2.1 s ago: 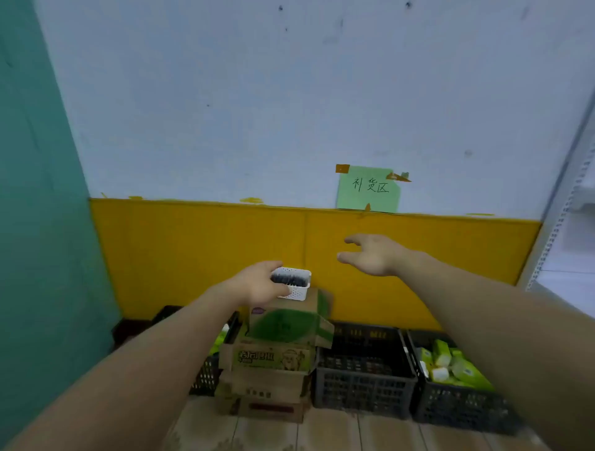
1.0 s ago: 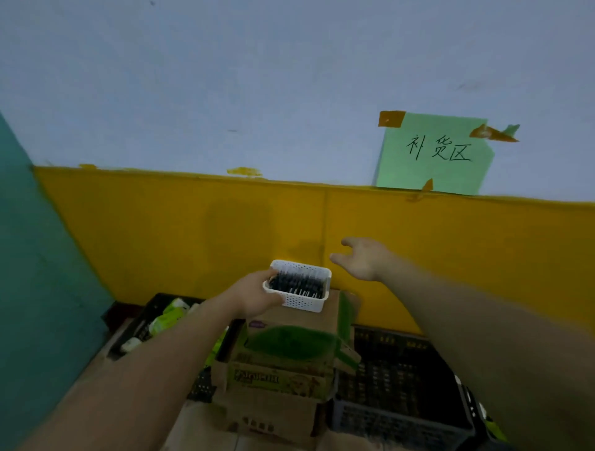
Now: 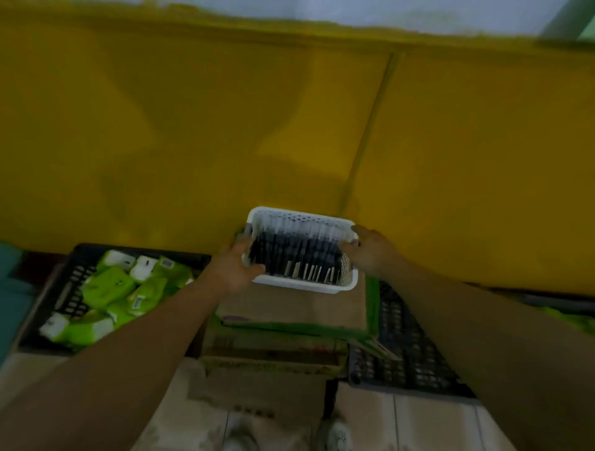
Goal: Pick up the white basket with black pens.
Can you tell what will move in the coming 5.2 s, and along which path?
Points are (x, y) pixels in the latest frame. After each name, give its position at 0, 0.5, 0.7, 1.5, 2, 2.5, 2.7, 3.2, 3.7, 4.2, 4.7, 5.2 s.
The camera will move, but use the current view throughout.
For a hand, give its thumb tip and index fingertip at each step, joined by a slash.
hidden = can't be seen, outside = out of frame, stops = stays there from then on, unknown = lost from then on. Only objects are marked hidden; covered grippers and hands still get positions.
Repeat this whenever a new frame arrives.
white plastic basket of pens: (300, 249) (298, 250) (298, 249) (362, 212) hidden hidden hidden hidden hidden hidden hidden hidden
left hand: (265, 263)/(249, 228) (267, 260)/(253, 231) (267, 263)/(251, 229) (293, 246)/(269, 158) unknown
right hand: (335, 241)/(354, 225) (333, 245)/(346, 225) (331, 245)/(346, 224) (451, 210)/(496, 158) unknown

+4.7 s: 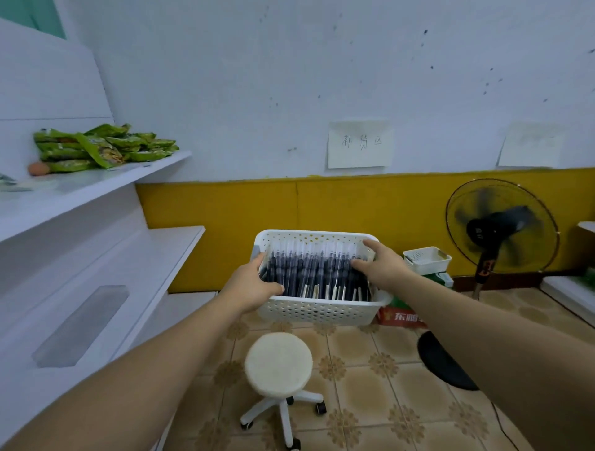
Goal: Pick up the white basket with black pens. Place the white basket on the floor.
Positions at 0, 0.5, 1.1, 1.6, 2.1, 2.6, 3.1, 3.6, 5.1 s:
white plastic basket of pens: (318, 276) (307, 235) (226, 224) (128, 264) (47, 364) outside outside outside outside
left hand: (282, 285)/(265, 247) (285, 239)/(267, 217) (207, 230)/(184, 214) (110, 276)/(67, 268) (48, 390)/outside outside outside outside outside
right hand: (353, 258)/(365, 237) (330, 219)/(338, 206) (244, 207)/(249, 196) (142, 241)/(141, 231) (48, 328)/(22, 322) outside outside outside outside

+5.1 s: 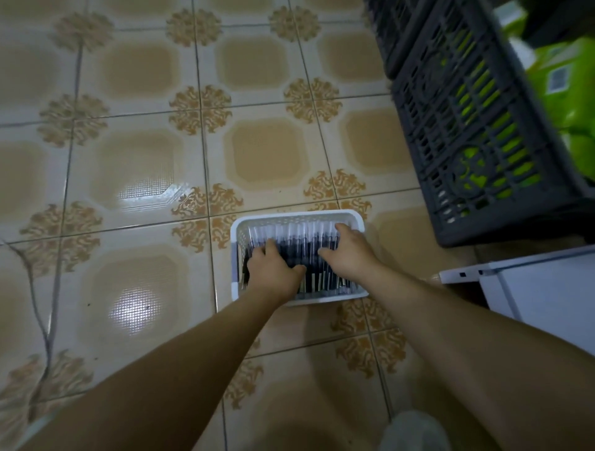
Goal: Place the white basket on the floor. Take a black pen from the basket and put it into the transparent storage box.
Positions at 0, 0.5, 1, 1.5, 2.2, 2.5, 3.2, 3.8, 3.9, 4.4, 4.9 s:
bunch of black pens: hidden hidden (295, 251) (294, 251) (307, 218) (459, 144) hidden hidden hidden hidden hidden
left hand: (301, 261)/(266, 235) (295, 261)/(271, 248) (303, 257)/(288, 251) (307, 255)/(303, 243) (316, 235)/(317, 208) (467, 186)/(484, 147) unknown
right hand: (319, 246)/(337, 220) (320, 241)/(340, 214) (309, 240)/(317, 227) (307, 241)/(303, 234) (319, 204)/(317, 196) (521, 92)/(507, 89) unknown

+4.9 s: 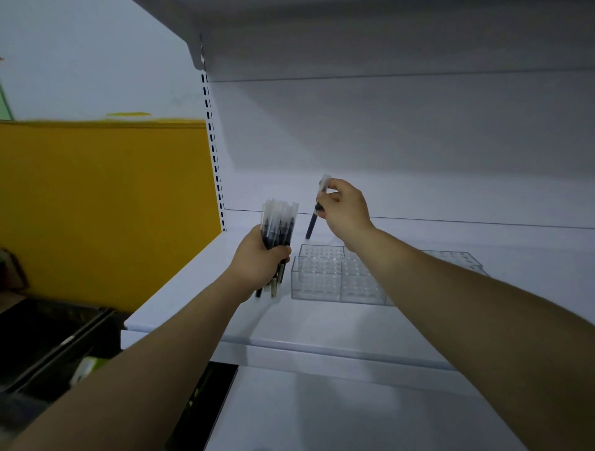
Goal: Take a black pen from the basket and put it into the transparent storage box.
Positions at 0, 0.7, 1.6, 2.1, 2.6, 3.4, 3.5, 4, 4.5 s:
bunch of black pens: (276, 244) (273, 247) (270, 247) (271, 251) (268, 254) (262, 250) (262, 253) (261, 254) (269, 251)
black pen with clear cap: (316, 208) (309, 229) (311, 241) hidden hidden hidden hidden hidden hidden
black pen with clear cap: hidden hidden (309, 221) (313, 227) (310, 238) (309, 240) (309, 240) hidden hidden
black pen with clear cap: hidden hidden hidden hidden hidden (313, 223) (319, 218) (309, 237) (308, 244)
left hand: (286, 244)/(282, 233) (284, 245)/(280, 235) (285, 243)/(278, 234) (291, 246)/(279, 239) (287, 249)/(277, 241) (277, 247)/(274, 237) (276, 248)/(270, 238) (275, 248)/(270, 238) (285, 247)/(280, 240)
right hand: (321, 193)/(318, 187) (308, 209)/(305, 203) (321, 192)/(314, 197) (320, 204)/(313, 205) (311, 216)/(312, 222) (325, 190)/(321, 197) (329, 185)/(326, 190) (307, 208)/(304, 212) (299, 206)/(298, 212)

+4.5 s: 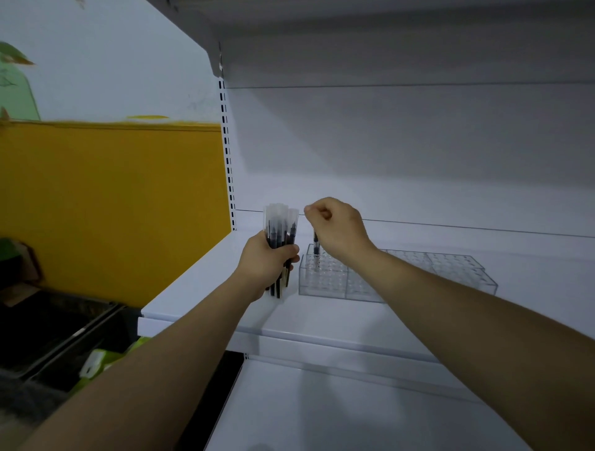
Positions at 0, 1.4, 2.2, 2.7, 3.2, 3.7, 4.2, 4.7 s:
black pen with clear cap: hidden (314, 236) (314, 241) (314, 244) (314, 249) hidden hidden hidden
black pen with clear cap: hidden hidden hidden hidden (301, 250) (321, 222) (314, 244) (313, 251)
left hand: (294, 244)/(290, 237) (286, 243)/(280, 234) (287, 243)/(283, 235) (287, 243)/(284, 234) (299, 243)/(302, 236) (283, 248)/(285, 244) (284, 246)/(286, 239) (291, 244)/(301, 240)
right hand: (309, 206)/(307, 211) (314, 209)/(315, 213) (314, 217)/(317, 223) (313, 215)/(324, 212) (299, 218)/(299, 218) (321, 194)/(322, 192) (310, 219)/(313, 220) (304, 217)/(301, 222)

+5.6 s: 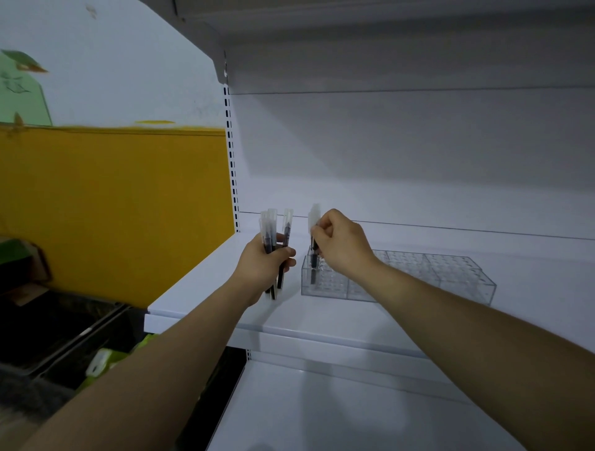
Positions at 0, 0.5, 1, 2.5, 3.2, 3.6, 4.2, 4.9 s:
bunch of black pens: (274, 250) (275, 251) (289, 242) (275, 251) (290, 245) (282, 251) (274, 254) (282, 253)
black pen with clear cap: hidden hidden (311, 238) (329, 231) (329, 234) (329, 236) hidden hidden
black pen with clear cap: hidden hidden hidden hidden hidden (344, 214) (327, 236) (328, 243)
black pen with clear cap: hidden hidden hidden hidden hidden hidden (290, 244) (327, 225)
left hand: (287, 245)/(285, 240) (285, 246)/(287, 242) (305, 239)/(311, 238) (284, 245)/(290, 241) (303, 238)/(312, 230) (292, 242)/(297, 237) (287, 247)/(296, 244) (299, 245)/(303, 234)
right hand: (315, 224)/(319, 231) (313, 232)/(320, 239) (315, 212)/(315, 212) (331, 209)/(331, 209) (309, 212)/(309, 225) (354, 185)/(350, 186) (328, 212)/(331, 213) (328, 188)/(331, 198)

